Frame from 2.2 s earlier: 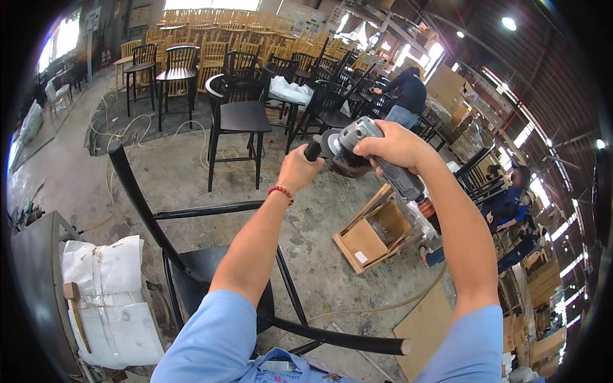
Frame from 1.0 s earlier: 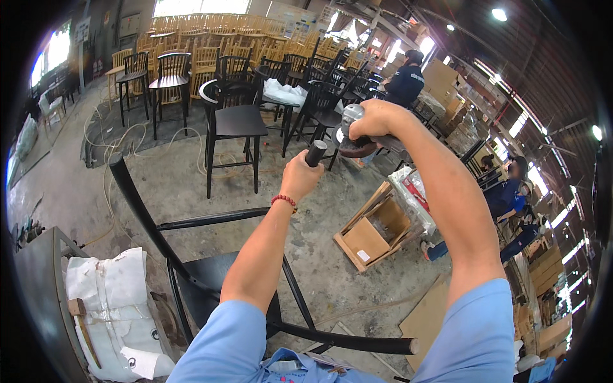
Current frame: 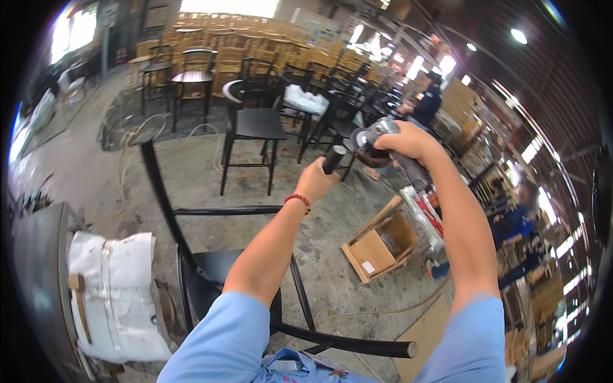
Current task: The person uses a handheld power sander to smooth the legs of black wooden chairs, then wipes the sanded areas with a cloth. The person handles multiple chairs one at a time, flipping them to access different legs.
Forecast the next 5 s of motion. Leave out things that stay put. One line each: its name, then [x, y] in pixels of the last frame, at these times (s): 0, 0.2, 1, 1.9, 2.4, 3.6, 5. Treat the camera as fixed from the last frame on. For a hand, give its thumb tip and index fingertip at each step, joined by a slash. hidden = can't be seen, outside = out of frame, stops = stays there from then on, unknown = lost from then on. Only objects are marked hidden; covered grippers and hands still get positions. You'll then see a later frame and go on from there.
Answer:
handheld power sander: [391, 151] [365, 139] [183, 114] [192, 112] [192, 114] [184, 112] [189, 109]
black wooden bar chair: [218, 280] [221, 288] [235, 290] [241, 293] [238, 289] [241, 290] [244, 287]
left hand: [336, 175]/[327, 167] [274, 171]/[259, 162] [174, 161]/[168, 161] [175, 166]/[168, 160] stops
right hand: [375, 144]/[378, 139] [346, 129]/[344, 121] [164, 119]/[179, 104] [179, 116]/[187, 102] stops

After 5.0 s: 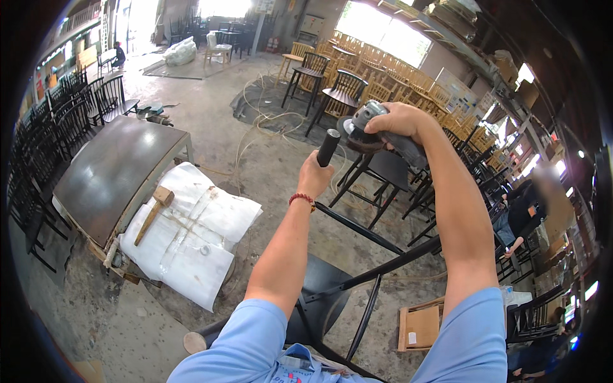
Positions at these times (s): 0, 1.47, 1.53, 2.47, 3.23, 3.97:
handheld power sander: [379, 131] outside outside [175, 227] [159, 232] [159, 232]
black wooden bar chair: [319, 292] [296, 292] [296, 292] [296, 292] [296, 292] [298, 283]
cream cloth roll: hidden hidden hidden [119, 250] [175, 353] [245, 379]
left hand: [332, 165]/[324, 160] [248, 39]/[245, 45] [203, 52]/[195, 53] [119, 263]/[114, 262] [169, 367]/[178, 351] [249, 365]/[255, 345]
right hand: [367, 132]/[369, 124] outside outside [178, 230]/[187, 225] [176, 367]/[186, 356] [213, 368]/[244, 363]

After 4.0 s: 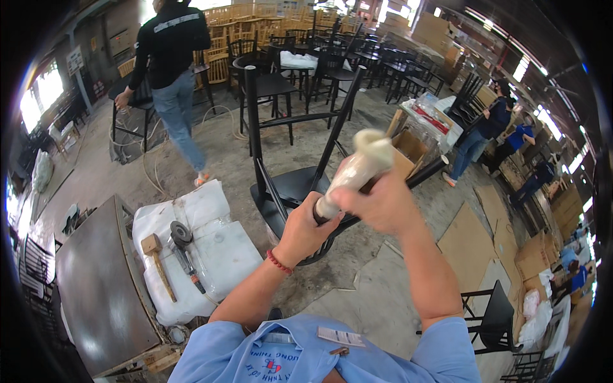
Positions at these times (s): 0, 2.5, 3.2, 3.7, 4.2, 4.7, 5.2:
black wooden bar chair: [292, 196] [288, 193] [268, 193] [293, 201] [302, 202] [299, 201] [302, 205]
cream cloth roll: [356, 172] [364, 94] [304, 66] [287, 54] [262, 40] [248, 46] [278, 42]
left hand: [341, 216]/[328, 203] [358, 219]/[348, 198] [349, 209]/[338, 204] [346, 227]/[333, 218] [345, 234]/[334, 229] [345, 231]/[332, 228] [341, 239]/[331, 232]
right hand: [341, 186]/[344, 175] [352, 95]/[341, 94] [298, 64]/[285, 69] [281, 62]/[274, 55] [252, 51]/[253, 49] [245, 55]/[247, 51] [274, 50]/[278, 45]

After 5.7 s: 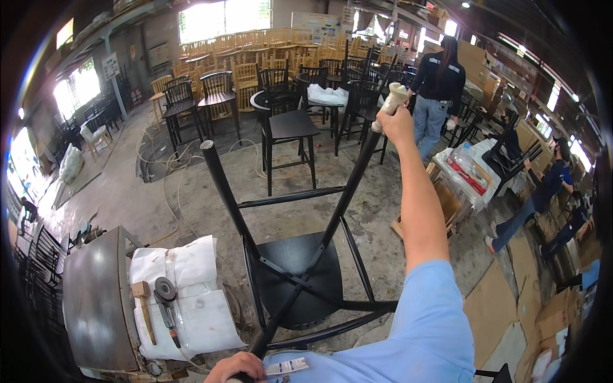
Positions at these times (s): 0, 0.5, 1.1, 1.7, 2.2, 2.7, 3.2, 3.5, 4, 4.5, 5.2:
black wooden bar chair: [299, 280] [298, 279] [295, 275] [295, 275] [295, 275] [295, 275] [301, 276] [313, 276] [321, 264] [453, 263] [527, 289]
cream cloth roll: [390, 104] [393, 107] [225, 245] [156, 368] [152, 366] hidden hidden hidden hidden hidden hidden
left hand: outside/[257, 378] [272, 382]/[262, 377] [198, 308]/[213, 299] [162, 374]/[157, 372] [157, 371]/[151, 372] [194, 371]/[177, 361] [366, 316]/[348, 295] [379, 293]/[370, 282] [368, 231]/[365, 228] [512, 184]/[508, 189] [465, 264]/[456, 263]
right hand: [382, 111]/[392, 107] [384, 112]/[393, 108] [227, 240]/[217, 232] [261, 262]/[255, 247] [327, 333]/[329, 314] outside outside outside [431, 341]/[426, 343] [499, 286]/[490, 284] [547, 276]/[546, 274]

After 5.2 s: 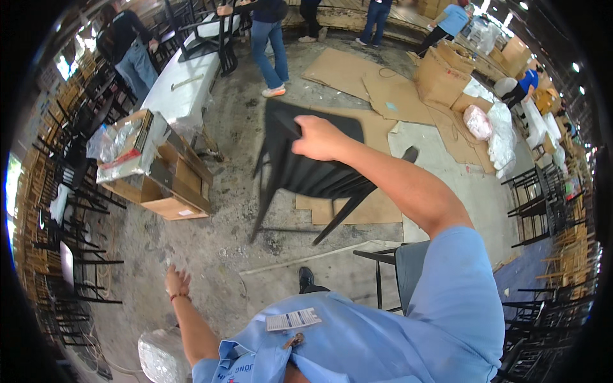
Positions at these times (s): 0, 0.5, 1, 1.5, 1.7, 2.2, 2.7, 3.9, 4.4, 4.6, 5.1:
black wooden bar chair: [314, 158] [393, 145] [391, 151] [391, 151] [391, 151] [391, 151] [391, 151] [391, 151] hidden hidden hidden
left hand: [173, 266]/[173, 265] [242, 359]/[240, 361] [221, 249]/[219, 244] [218, 339]/[217, 338] [221, 333]/[219, 330] [335, 382]/[334, 378] outside outside unknown
right hand: [299, 146]/[300, 136] [402, 160]/[404, 144] [297, 274]/[300, 272] [346, 322]/[344, 320] [313, 362]/[314, 359] outside outside outside outside unknown

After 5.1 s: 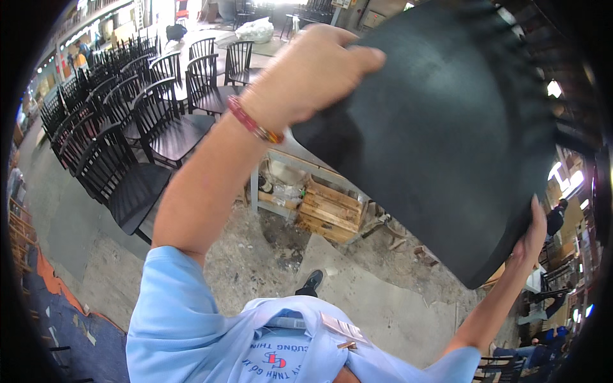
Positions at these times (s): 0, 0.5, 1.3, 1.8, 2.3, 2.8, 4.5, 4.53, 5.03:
black wooden bar chair: [441, 144] [395, 44] [383, 39] [381, 36] [384, 31] [383, 31] [490, 222] [492, 227] [537, 249]
left hand: [376, 59]/[355, 64] outside [350, 33]/[344, 34] [342, 31]/[336, 34] [343, 32]/[337, 31] outside [367, 73]/[354, 77] [373, 72]/[362, 76] [533, 127]/[528, 130]
right hand: [535, 196]/[528, 189] [490, 63]/[483, 60] [413, 68]/[416, 74] [413, 68]/[414, 72] [414, 72]/[418, 75] [452, 34]/[453, 36] [559, 267]/[558, 257] [557, 276]/[556, 266] [516, 326]/[509, 327]

